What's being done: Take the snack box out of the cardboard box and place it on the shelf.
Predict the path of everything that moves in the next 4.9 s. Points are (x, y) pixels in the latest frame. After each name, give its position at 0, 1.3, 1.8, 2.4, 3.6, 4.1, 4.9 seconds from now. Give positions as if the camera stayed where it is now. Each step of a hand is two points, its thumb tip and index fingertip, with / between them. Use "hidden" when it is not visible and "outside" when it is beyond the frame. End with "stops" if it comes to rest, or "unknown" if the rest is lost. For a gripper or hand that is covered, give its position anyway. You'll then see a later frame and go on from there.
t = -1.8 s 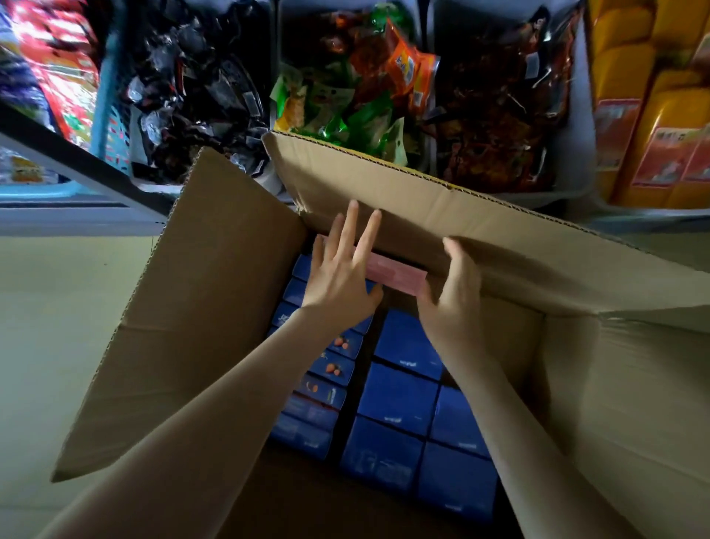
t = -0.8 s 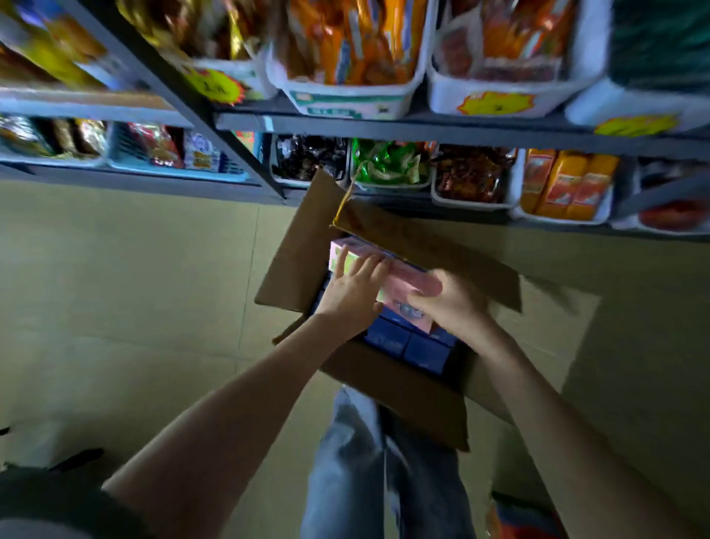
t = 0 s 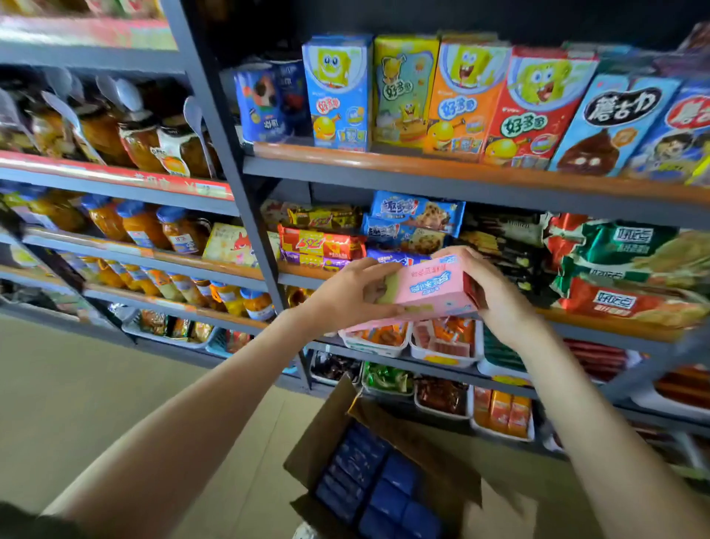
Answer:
long pink cookie box: (413, 291) outside outside outside outside outside hidden
left hand: (398, 308)/(398, 263) (345, 26)/outside outside outside outside outside (462, 248)/(458, 228)
right hand: (448, 249)/(433, 259) outside outside outside outside outside (470, 245)/(467, 239)

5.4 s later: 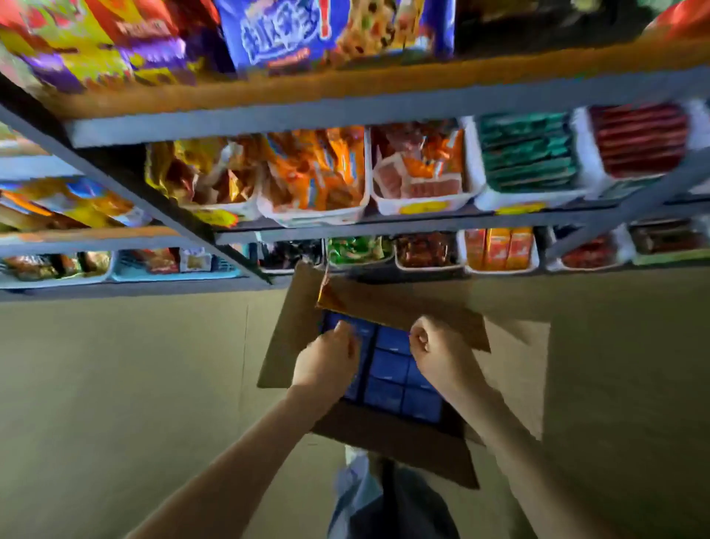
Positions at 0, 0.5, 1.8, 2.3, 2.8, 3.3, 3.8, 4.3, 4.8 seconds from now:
blue and brown Oreo box: hidden hidden (347, 330) (347, 330) (345, 329) (348, 339) (381, 340) hidden hidden
open cardboard box: (390, 367) (390, 367) (362, 369) (369, 363) (371, 365) (377, 370) (398, 400) (398, 400) hidden
left hand: (353, 329)/(348, 331) (362, 375)/(357, 365) (337, 339)/(333, 310) (345, 330)/(339, 295) (332, 329)/(333, 296) (345, 346)/(340, 320) (378, 340)/(367, 327) unknown
right hand: (414, 336)/(414, 338) (406, 378)/(407, 370) (359, 338)/(367, 315) (364, 323)/(371, 298) (357, 334)/(359, 317) (352, 348)/(354, 327) (403, 306)/(407, 286) unknown

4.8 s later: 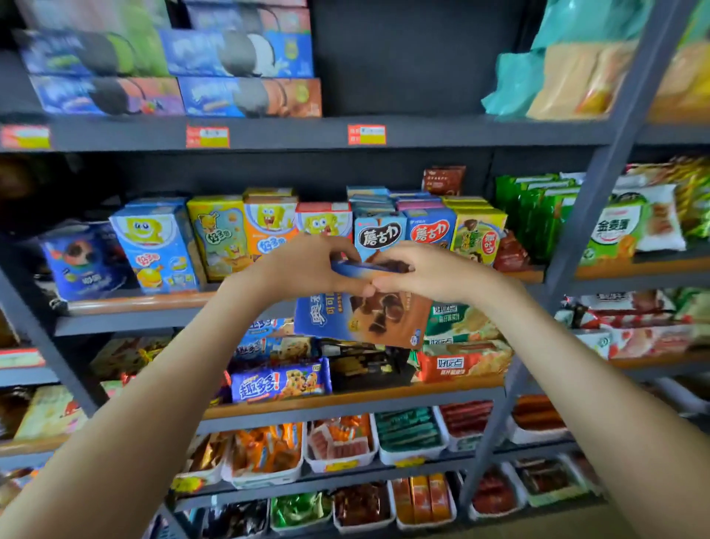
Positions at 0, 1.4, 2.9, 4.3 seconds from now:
blue and brown Oreo box: (364, 311) (389, 53) (360, 47) hidden
left hand: (373, 286)/(359, 265) (344, 71)/(364, 67) (354, 35)/(357, 37) outside
right hand: (369, 280)/(369, 268) (399, 78)/(401, 67) (369, 51)/(362, 59) outside

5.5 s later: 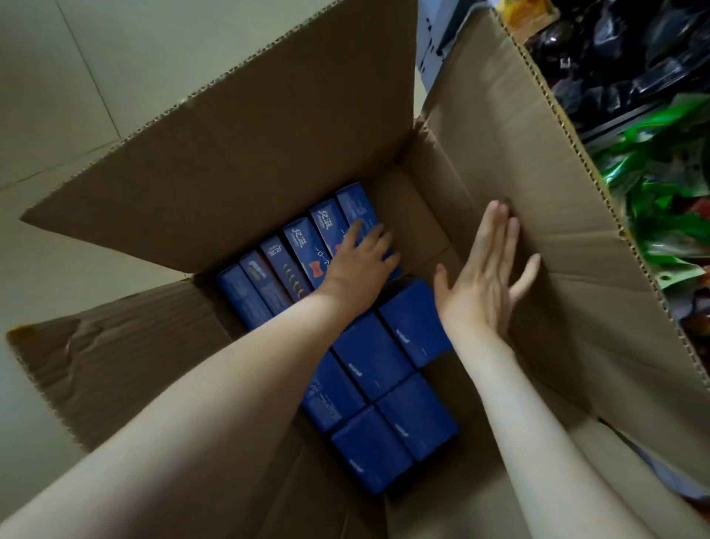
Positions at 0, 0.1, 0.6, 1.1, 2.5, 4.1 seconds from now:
blue and brown Oreo box: (362, 218) (361, 219) (350, 235) (366, 323) hidden hidden
open cardboard box: (388, 322) (387, 322) (384, 330) (363, 344) stops
left hand: (370, 281)/(399, 242) (375, 287)/(400, 250) (383, 287)/(403, 261) (376, 351)/(353, 264) unknown
right hand: (443, 267)/(504, 206) (448, 274)/(500, 211) (450, 288)/(479, 217) (360, 354)/(389, 283) unknown

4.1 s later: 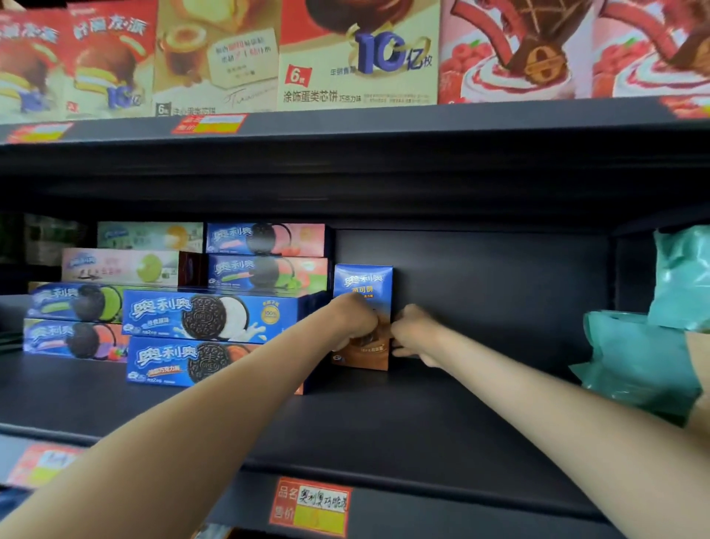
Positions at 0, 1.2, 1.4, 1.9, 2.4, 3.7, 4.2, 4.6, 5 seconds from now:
left hand: (362, 322)/(359, 323) outside outside unknown
right hand: (379, 332)/(383, 326) outside outside unknown

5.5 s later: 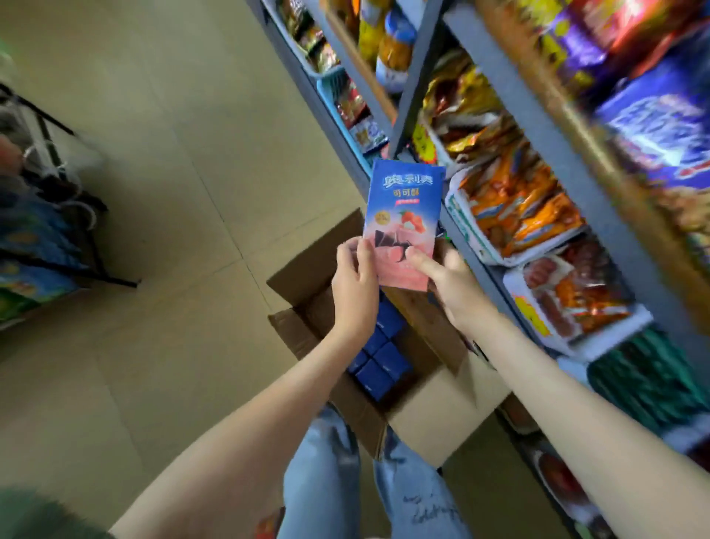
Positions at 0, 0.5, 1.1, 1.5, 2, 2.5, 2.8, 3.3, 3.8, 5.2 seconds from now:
blue and pink strawberry Oreo box: (403, 224) outside hidden hidden hidden hidden hidden hidden hidden hidden
left hand: (363, 241)/(370, 244) outside unknown
right hand: (402, 251)/(402, 241) outside unknown

